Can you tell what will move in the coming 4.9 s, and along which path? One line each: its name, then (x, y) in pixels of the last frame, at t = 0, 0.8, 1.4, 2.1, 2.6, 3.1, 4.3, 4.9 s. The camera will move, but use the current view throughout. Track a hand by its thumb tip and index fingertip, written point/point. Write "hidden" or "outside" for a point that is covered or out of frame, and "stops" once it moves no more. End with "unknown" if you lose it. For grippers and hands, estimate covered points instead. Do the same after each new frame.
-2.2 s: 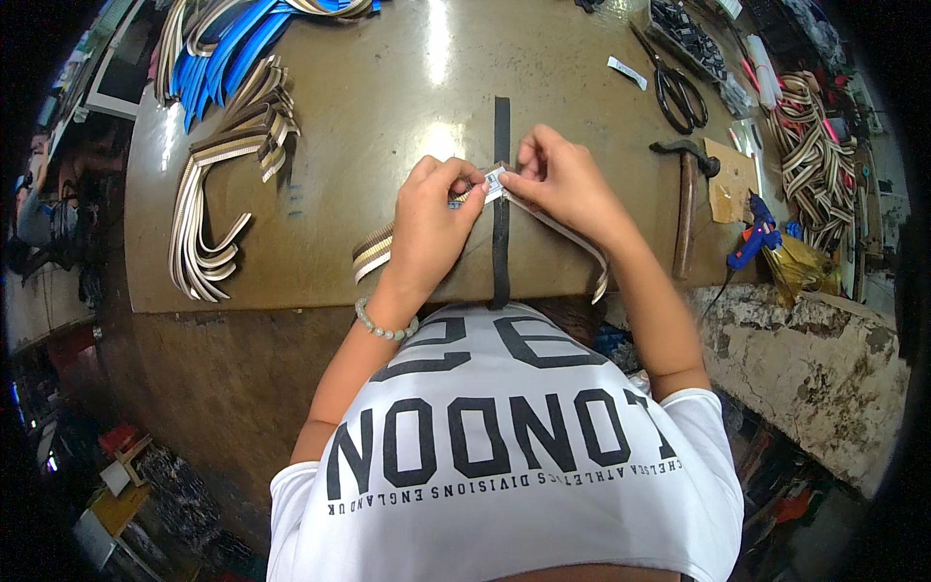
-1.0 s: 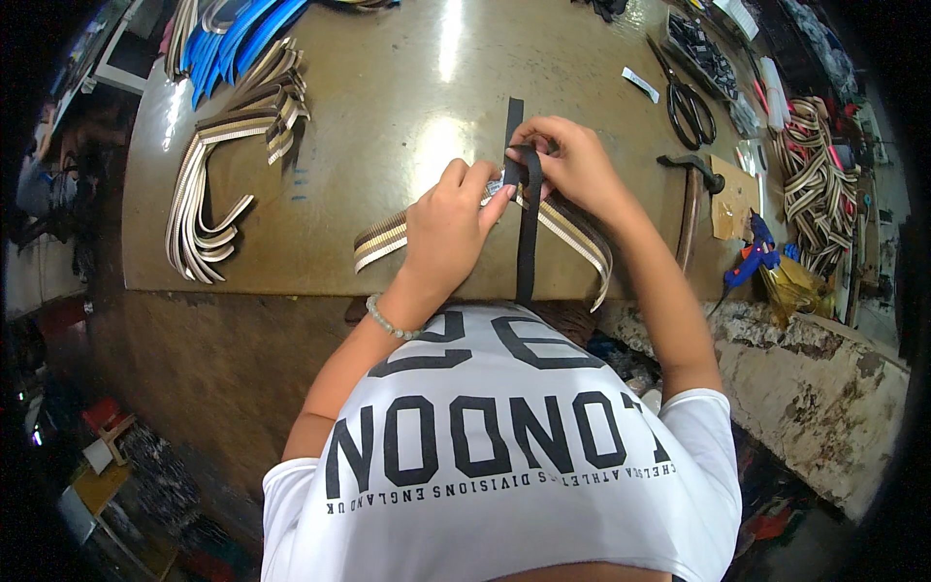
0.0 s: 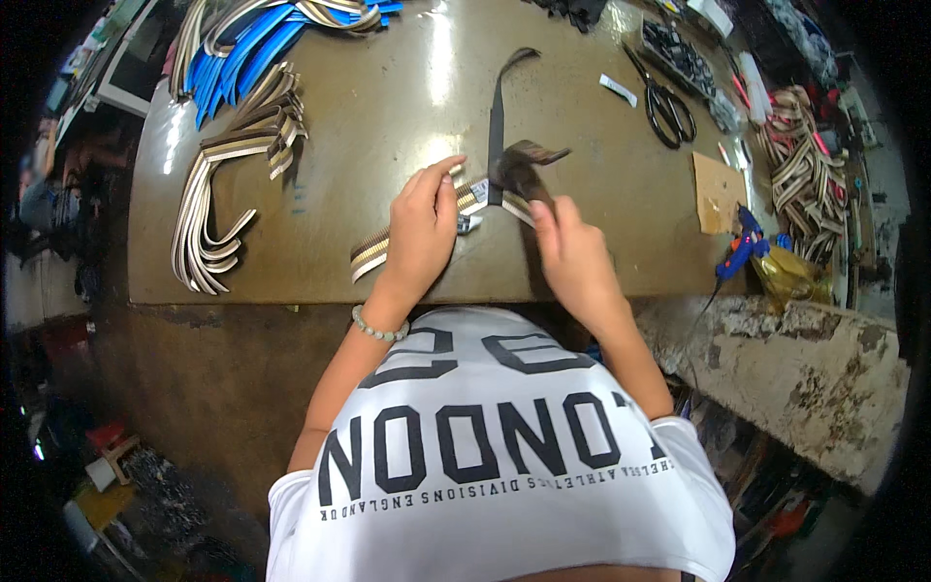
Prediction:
brown and cream striped V-shaped strap: (496, 194) (513, 192) outside (287, 1) stops
black ribbon strip: (496, 134) (524, 135) outside outside stops
small white and black label: (480, 191) (505, 193) hidden hidden hidden hidden hidden hidden
claw hammer with wooden handle: (532, 189) (673, 208) (660, 200) (659, 198) (648, 175) stops
black ribbon strip: hidden hidden hidden (499, 5) (497, 148) (481, 154) (476, 163) (480, 164)
blue hot glue gun: (746, 243) (746, 243) (746, 243) (746, 243) (746, 243) (746, 243) (582, 193) (550, 152)
left hand: (450, 178)/(463, 161) (476, 200)/(465, 185) outside (493, 19)/(479, 18) (452, 246)/(449, 251) (470, 286)/(448, 288) (470, 278)/(474, 226) (468, 278)/(472, 228)
right hand: (535, 214)/(547, 207) (666, 210)/(679, 220) (652, 211)/(669, 225) (647, 202)/(665, 212) (472, 179)/(460, 184) (485, 41)/(490, 37) (583, 216)/(604, 173) (547, 167)/(564, 134)

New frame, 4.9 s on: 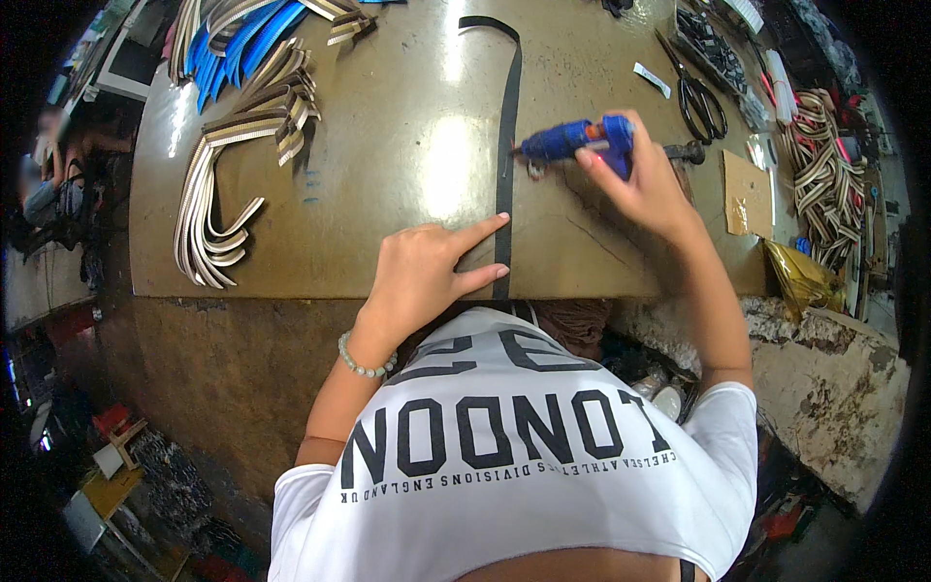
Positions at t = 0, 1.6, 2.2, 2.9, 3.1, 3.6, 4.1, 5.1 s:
blue hot glue gun: (586, 143) (771, 239) (771, 239) (771, 239) (771, 239) (776, 202) (587, 122) (766, 242)
brown and cream striped V-shaped strap: hidden (530, 20) (508, 156) (502, 160) (506, 160) (504, 157) (502, 158) (515, 159)
left hand: (493, 272)/(498, 219) (409, 56)/(388, 34) (487, 159)/(465, 148) (470, 181)/(473, 157) (488, 176)/(493, 157) (490, 172)/(476, 165) (483, 168)/(472, 163) (444, 141)/(436, 144)
right hand: (582, 158)/(600, 124) (597, 100)/(631, 19) (527, 165)/(534, 156) (520, 181)/(504, 152) (555, 192)/(539, 156) (757, 191)/(769, 196) (570, 139)/(594, 111) (759, 251)/(762, 272)

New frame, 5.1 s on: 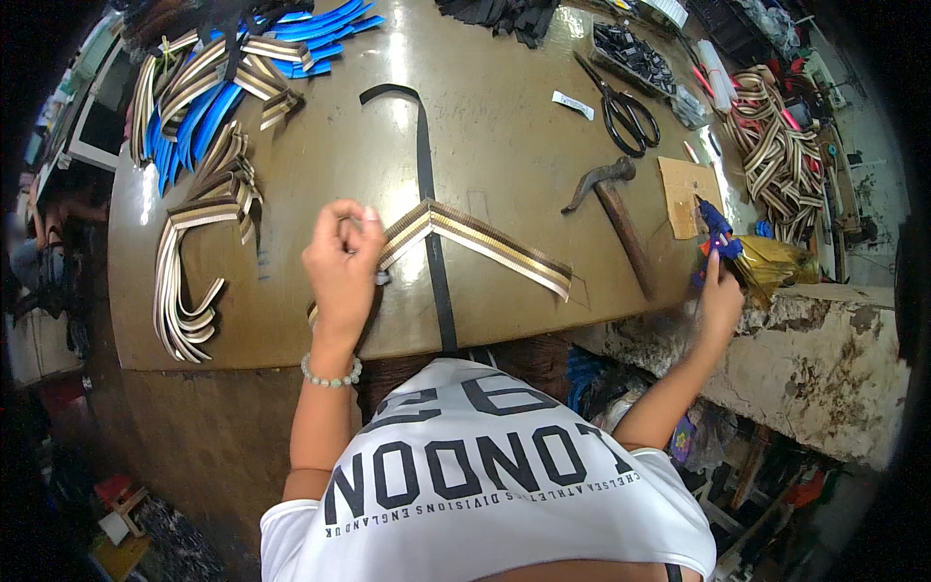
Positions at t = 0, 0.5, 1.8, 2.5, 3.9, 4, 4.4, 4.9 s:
black ribbon strip: (428, 194) (428, 194) (428, 194) (428, 194) (428, 194) (428, 194) (434, 238) (440, 235)
brown and cream striped V-shaped strap: (431, 215) (431, 215) (431, 215) (431, 215) (438, 261) stops
bunch of small black labels: hidden (639, 53) (532, 125) (523, 127) stops
small black label: hidden hidden hidden (580, 127) (431, 266) stops
left hand: (371, 210)/(366, 214) (159, 319)/(163, 308) (385, 243)/(380, 229) (398, 248)/(394, 233) (423, 271)/(417, 254) (424, 271)/(418, 253) stops
right hand: (713, 248)/(722, 267) (633, 52)/(642, 43) (559, 119)/(546, 101) (574, 142)/(584, 140) (479, 296)/(475, 268) (482, 313)/(472, 281) (462, 321)/(448, 301) (442, 240)/(445, 234)

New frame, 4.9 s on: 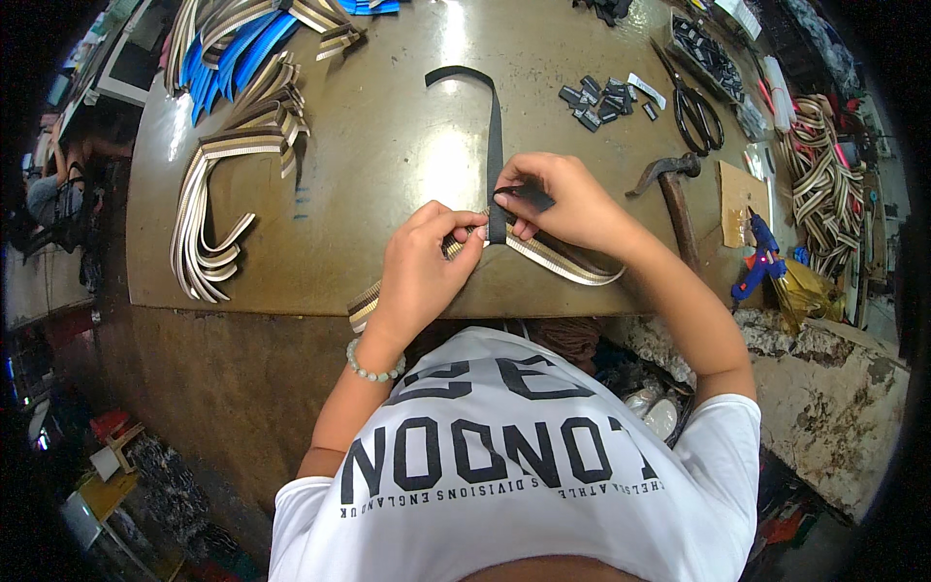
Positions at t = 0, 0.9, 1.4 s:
left hand: (479, 236)/(477, 219) (496, 241)/(495, 209) (471, 239)/(477, 218)
right hand: (501, 202)/(505, 196) (528, 137)/(535, 122) (521, 275)/(495, 232)

